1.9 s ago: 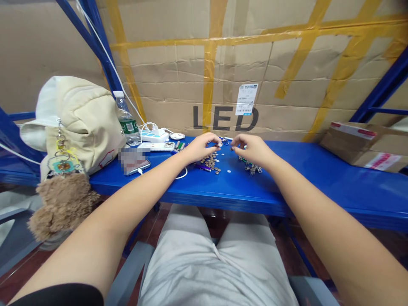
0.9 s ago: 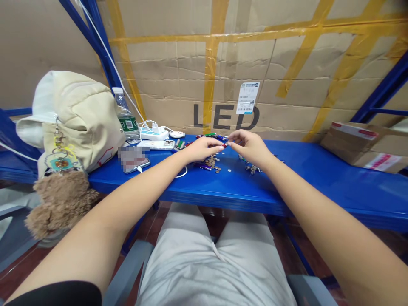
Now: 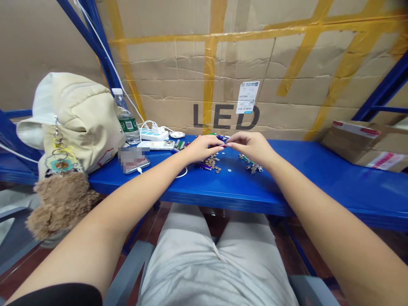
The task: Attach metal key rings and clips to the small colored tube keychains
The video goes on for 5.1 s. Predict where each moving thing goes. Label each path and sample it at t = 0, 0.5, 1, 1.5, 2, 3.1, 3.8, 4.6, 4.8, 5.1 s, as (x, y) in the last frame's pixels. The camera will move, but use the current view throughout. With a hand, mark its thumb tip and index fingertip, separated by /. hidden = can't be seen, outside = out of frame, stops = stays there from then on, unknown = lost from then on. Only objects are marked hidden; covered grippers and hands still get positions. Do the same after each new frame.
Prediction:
red tube keychain: (224, 144) (224, 145) (213, 139) (214, 142) (222, 143) (225, 142) hidden hidden hidden hidden
red carabiner clip: hidden hidden (271, 153) (261, 141) (227, 143) (229, 141) hidden hidden hidden hidden
left hand: (224, 148)/(227, 147) (222, 147)/(225, 147) (216, 140)/(217, 139) (218, 142)/(218, 143) (224, 145)/(216, 150) (226, 146)/(225, 152) (217, 129)/(217, 130) (200, 159)/(195, 160) (198, 159)/(195, 160) (207, 151)/(208, 149)
right hand: (226, 145)/(227, 144) (225, 145)/(228, 149) (268, 151)/(275, 155) (261, 146)/(265, 149) (227, 150)/(228, 147) (231, 145)/(234, 145) (240, 143)/(243, 139) (221, 162)/(217, 162) (221, 166)/(216, 165) (219, 170)/(216, 169)

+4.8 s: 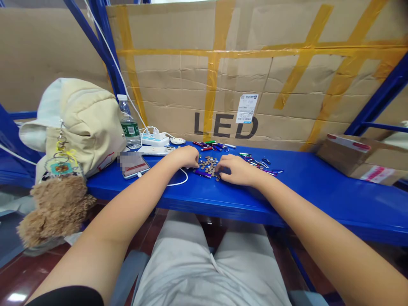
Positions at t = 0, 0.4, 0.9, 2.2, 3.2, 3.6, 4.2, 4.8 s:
black tube keychain: hidden (206, 152) (214, 156) (208, 152) (216, 160) (211, 154) (211, 155) (214, 160)
left hand: (198, 166)/(195, 167) (207, 159)/(208, 157) (212, 163)/(217, 159) (208, 159)/(209, 155) (214, 166)/(216, 164) (211, 159)/(212, 156) (210, 160)/(213, 158) (212, 166)/(216, 164)
right hand: (221, 174)/(216, 173) (219, 178)/(216, 177) (223, 157)/(223, 156) (217, 181)/(219, 179) (222, 160)/(221, 160) (216, 172)/(217, 172) (215, 176)/(212, 177) (221, 160)/(221, 158)

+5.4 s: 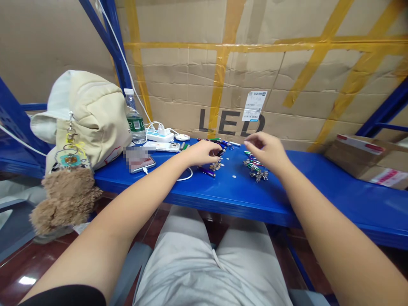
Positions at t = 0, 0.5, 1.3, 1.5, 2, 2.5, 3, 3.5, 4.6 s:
black tube keychain: (217, 152) (219, 154) (228, 153) (230, 149) (229, 154) (229, 150) (221, 147) (222, 150) (227, 149)
black carabiner clip: hidden hidden hidden hidden hidden hidden hidden (262, 161) (237, 152)
left hand: (218, 158)/(220, 157) (220, 159)/(221, 158) (231, 157)/(227, 161) (230, 153)/(230, 152) (230, 158)/(233, 158) (231, 153)/(232, 149) (226, 151)/(225, 148) (227, 153)/(228, 150) (234, 151)/(226, 156)
right hand: (246, 144)/(245, 143) (244, 163)/(247, 165) (233, 148)/(237, 155) (235, 145)/(239, 151) (234, 152)/(237, 161) (243, 138)/(245, 155) (267, 158)/(263, 157) (259, 161)/(261, 162) (234, 155)/(237, 159)

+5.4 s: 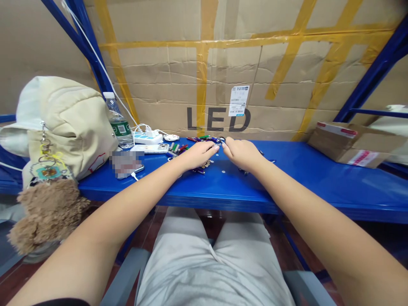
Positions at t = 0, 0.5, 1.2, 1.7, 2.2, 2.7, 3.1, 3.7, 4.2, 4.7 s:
green tube keychain: hidden hidden hidden (188, 155) (188, 155) (206, 145) (208, 146) (213, 147) (208, 145) (209, 147)
left hand: (221, 147)/(214, 156) (220, 146)/(214, 154) (217, 147)/(213, 150) (203, 136)/(203, 134) (192, 150)/(194, 151) (204, 149)/(205, 145) (207, 153)/(210, 149) (212, 154)/(216, 150) (208, 150)/(210, 147) (207, 153)/(210, 149)
right hand: (224, 146)/(227, 146) (223, 146)/(226, 147) (224, 149)/(225, 152) (239, 148)/(238, 147) (219, 160)/(216, 161) (212, 164)/(208, 164) (216, 152)/(215, 152) (219, 149)/(218, 148) (214, 160)/(214, 159) (211, 161)/(213, 162)

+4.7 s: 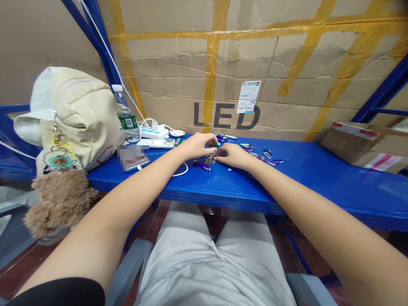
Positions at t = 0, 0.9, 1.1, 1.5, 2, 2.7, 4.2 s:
right hand: (217, 158)/(218, 159) (221, 142)/(219, 142) (219, 143)/(218, 142) (217, 153)/(215, 153) (217, 153)/(216, 153) (220, 142)/(220, 143) (228, 147)/(225, 145)

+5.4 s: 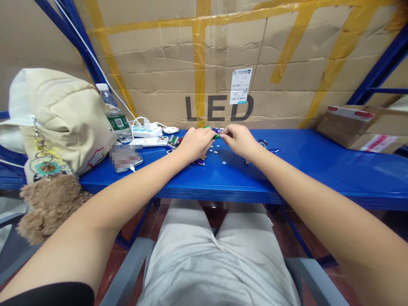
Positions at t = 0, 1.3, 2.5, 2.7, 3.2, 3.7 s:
green carabiner clip: hidden hidden (241, 138) (235, 140) (228, 143) (221, 138)
left hand: (214, 140)/(214, 138) (217, 141)/(220, 138) (212, 138)/(215, 134) (218, 137)/(223, 131) (221, 138)/(217, 142) (217, 135)/(208, 141)
right hand: (221, 135)/(221, 139) (221, 136)/(224, 140) (243, 147)/(249, 150) (234, 142)/(237, 144) (224, 140)/(231, 146) (221, 143)/(225, 142)

